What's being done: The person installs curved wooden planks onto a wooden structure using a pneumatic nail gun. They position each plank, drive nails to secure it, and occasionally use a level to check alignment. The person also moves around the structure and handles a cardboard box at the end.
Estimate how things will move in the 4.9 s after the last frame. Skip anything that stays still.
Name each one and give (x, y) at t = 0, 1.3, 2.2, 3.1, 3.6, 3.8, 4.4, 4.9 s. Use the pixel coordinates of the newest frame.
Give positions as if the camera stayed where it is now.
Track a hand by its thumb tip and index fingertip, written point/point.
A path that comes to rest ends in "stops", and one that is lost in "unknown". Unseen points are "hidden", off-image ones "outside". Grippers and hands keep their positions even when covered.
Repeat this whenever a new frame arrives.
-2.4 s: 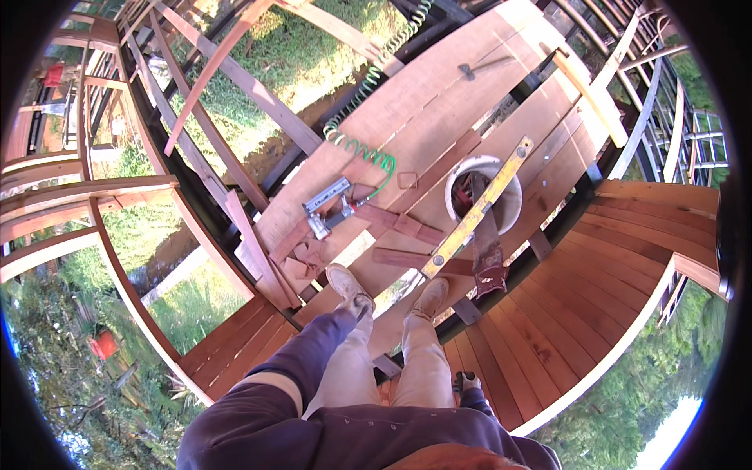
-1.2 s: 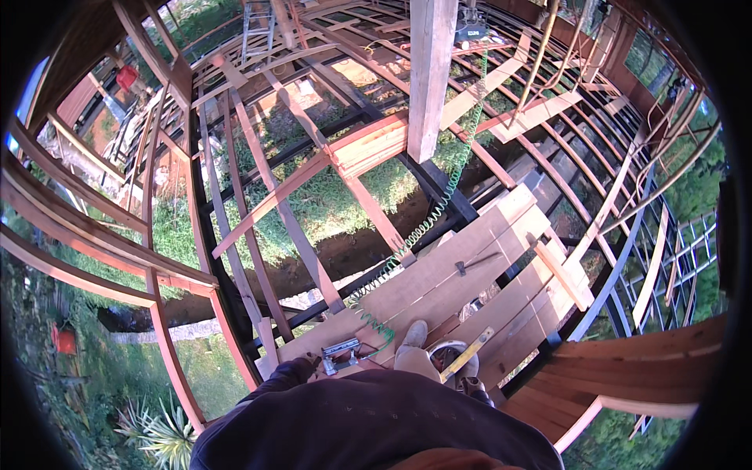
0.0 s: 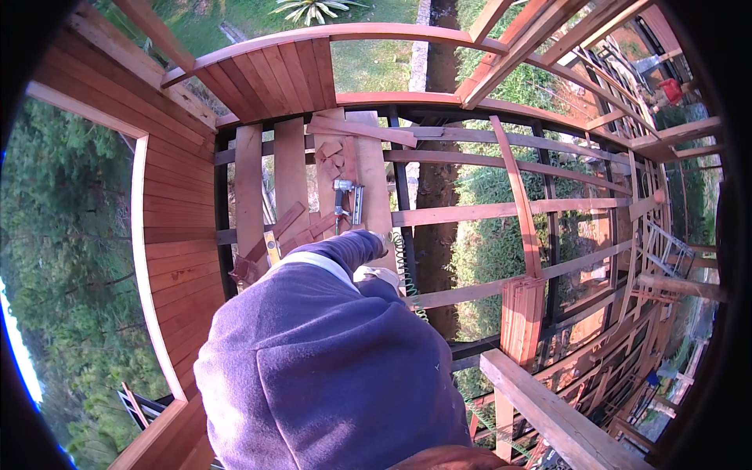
hammer with wooden handle: (368, 358) (368, 358) (352, 366) (298, 290) hidden hidden hidden hidden
left hand: (381, 254)/(376, 248) (361, 305)/(373, 294) (378, 284)/(385, 284) (380, 293)/(389, 289) (446, 332)/(446, 323) (470, 362)/(471, 356) (580, 463)/(601, 448) (585, 467)/(600, 457)
right hand: (437, 363)/(437, 364) (370, 338)/(368, 345) (359, 350)/(357, 356) (294, 286)/(286, 283) (322, 362)/(317, 359) (335, 398)/(332, 395) (368, 455)/(367, 452) outside

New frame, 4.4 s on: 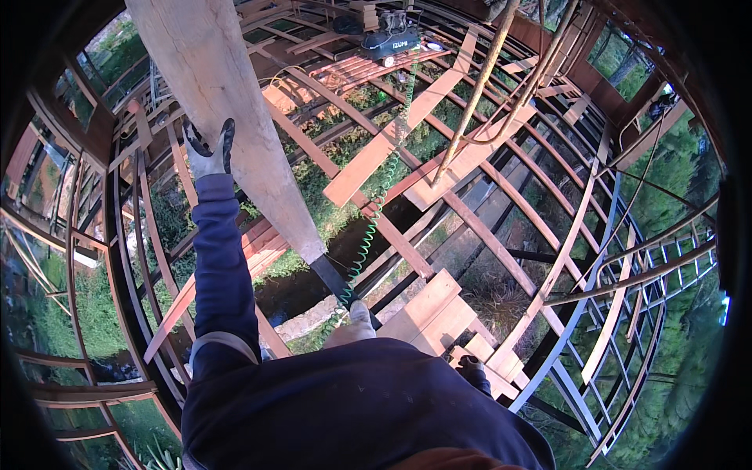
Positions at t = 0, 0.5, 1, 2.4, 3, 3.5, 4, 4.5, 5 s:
left hand: (229, 131)/(188, 125) (230, 107)/(187, 116) (193, 131)/(185, 136) (320, 95)/(319, 101) (336, 51)/(334, 58) (313, 95)/(313, 103) (293, 35)/(292, 40) (271, 44)/(269, 48) (258, 41)/(256, 46)
right hand: (462, 358)/(461, 358) (470, 278)/(469, 280) (479, 44)/(500, 38) (506, 55)/(514, 60) (473, 10)/(480, 9) outside (373, 38)/(375, 42) (338, 26)/(340, 29) (338, 36)/(338, 38)

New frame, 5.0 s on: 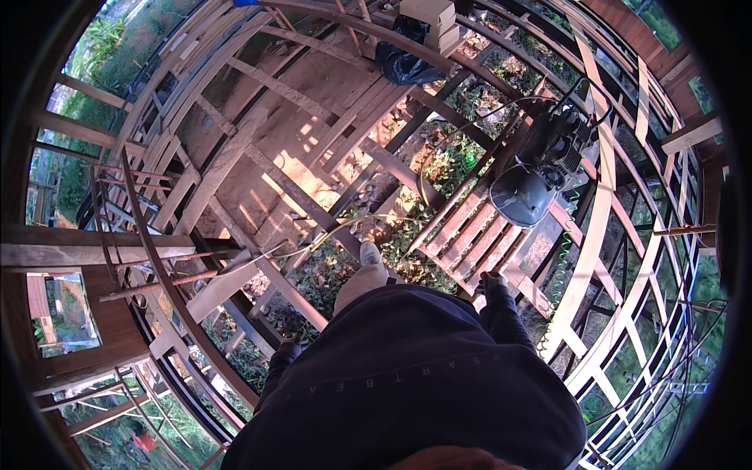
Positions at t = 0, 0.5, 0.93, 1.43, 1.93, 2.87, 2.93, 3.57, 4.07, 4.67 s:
left hand: (294, 331)/(296, 334) (300, 203)/(302, 207) (365, 130)/(367, 134) (363, 93)/(358, 100) (398, 57)/(394, 62) (435, 35)/(434, 43) (437, 28)/(436, 36) (448, 28)/(445, 35) (460, 3)/(457, 8) (471, 24)/(474, 31)
right hand: (480, 270)/(479, 274) (465, 265)/(463, 267) (505, 229)/(503, 232) (538, 177)/(548, 184) (540, 149)/(548, 159) (543, 37)/(543, 42) (538, 27)/(539, 32) outside outside outside

